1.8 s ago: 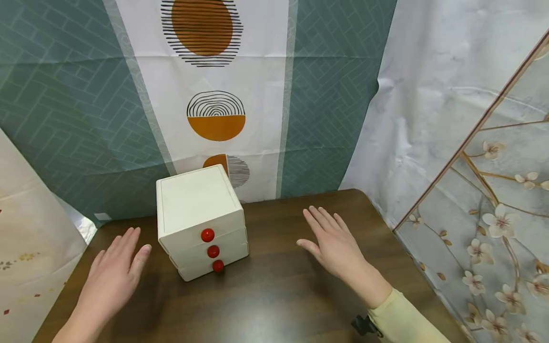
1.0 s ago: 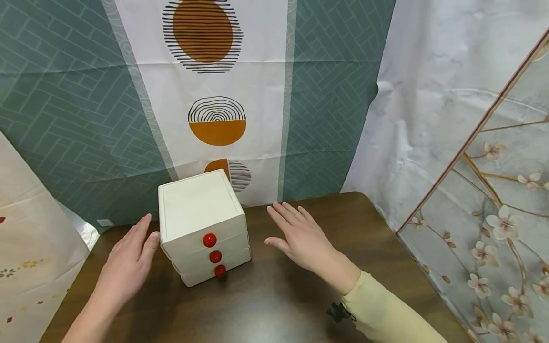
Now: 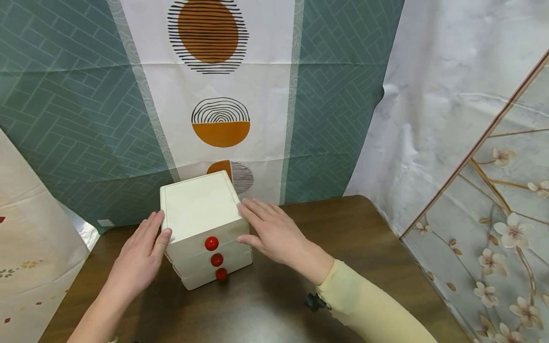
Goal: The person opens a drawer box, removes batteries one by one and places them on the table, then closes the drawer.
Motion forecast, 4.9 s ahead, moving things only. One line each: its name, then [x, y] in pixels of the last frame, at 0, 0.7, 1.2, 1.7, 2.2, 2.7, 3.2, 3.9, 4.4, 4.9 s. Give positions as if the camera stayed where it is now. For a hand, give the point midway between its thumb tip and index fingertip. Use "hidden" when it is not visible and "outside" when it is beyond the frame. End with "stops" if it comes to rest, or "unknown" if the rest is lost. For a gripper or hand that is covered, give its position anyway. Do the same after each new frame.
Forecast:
white three-drawer box with red knobs: [206, 229] [207, 228] [210, 227] [218, 223] [227, 220] [240, 217] [250, 216] stops
white drawer with red knob: [209, 240] [210, 240] [213, 239] [220, 236] [229, 232] [241, 230] [251, 228] stops
left hand: [163, 222] [166, 222] [171, 220] [180, 211] [190, 207] [203, 203] [214, 202] [224, 188] [232, 175] [230, 178]
right hand: [236, 223] [233, 226] [237, 226] [244, 225] [253, 223] [266, 221] [275, 221] stops

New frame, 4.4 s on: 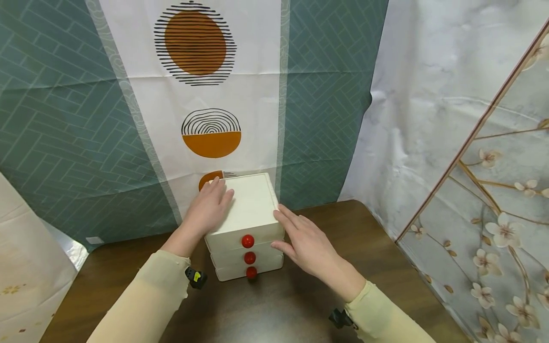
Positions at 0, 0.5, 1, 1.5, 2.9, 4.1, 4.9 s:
right hand: [271, 230] [271, 230] [274, 233] [275, 237] [244, 241] [237, 239] [236, 251]

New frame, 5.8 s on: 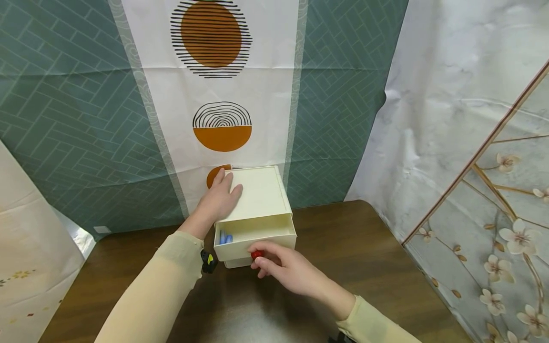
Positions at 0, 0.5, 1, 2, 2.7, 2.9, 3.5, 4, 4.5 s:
white drawer with red knob: [256, 239] [256, 241] [257, 243] [258, 247] [258, 248] [258, 249] [258, 249] [258, 249] [259, 253]
right hand: [248, 259] [250, 264] [251, 269] [253, 276] [252, 280] [253, 280] [256, 282] [254, 283] [256, 289]

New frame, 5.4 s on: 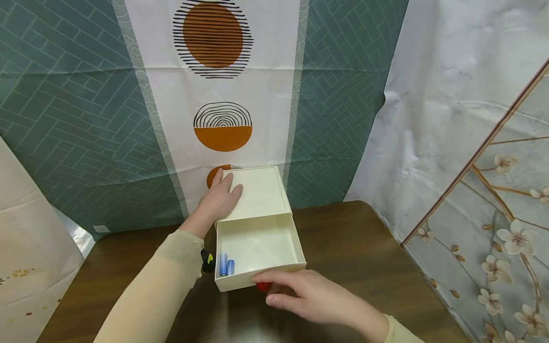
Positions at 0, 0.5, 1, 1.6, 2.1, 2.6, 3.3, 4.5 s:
right hand: [258, 292] [261, 277] [253, 257] [242, 252] [232, 261] [230, 267] [227, 271] [228, 274]

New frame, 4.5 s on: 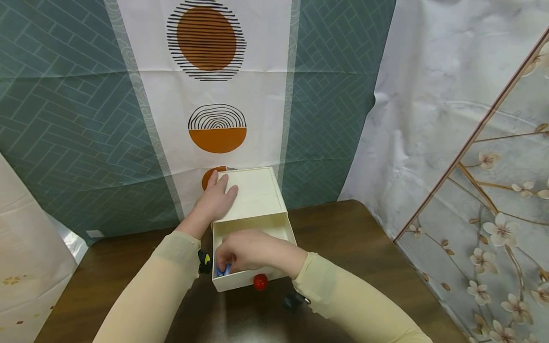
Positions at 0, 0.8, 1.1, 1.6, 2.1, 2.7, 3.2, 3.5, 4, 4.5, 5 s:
blue battery: [227, 270] [235, 260] [236, 257] [234, 252] [233, 247] [234, 248] [235, 249] [235, 250] [241, 239] [254, 229] [272, 224]
right hand: [225, 273] [234, 259] [231, 257] [228, 261] [227, 255] [232, 257] [234, 257] [234, 256] [237, 243] [250, 232] [267, 227]

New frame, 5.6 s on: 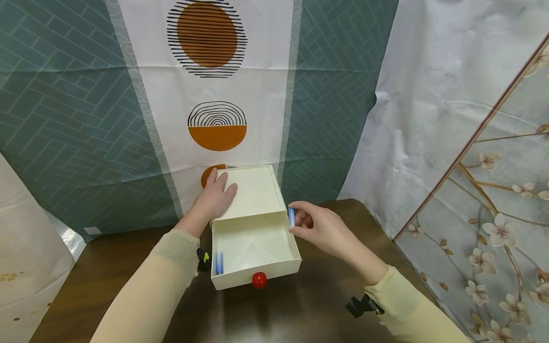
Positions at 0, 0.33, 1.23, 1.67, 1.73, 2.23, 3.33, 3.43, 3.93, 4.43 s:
blue battery: [292, 218] [300, 218] [314, 231] [314, 236] [314, 236] [311, 243] [310, 242] stops
right hand: [287, 221] [295, 220] [311, 233] [310, 238] [310, 239] [308, 244] [305, 243] [305, 243] [305, 239] [305, 238]

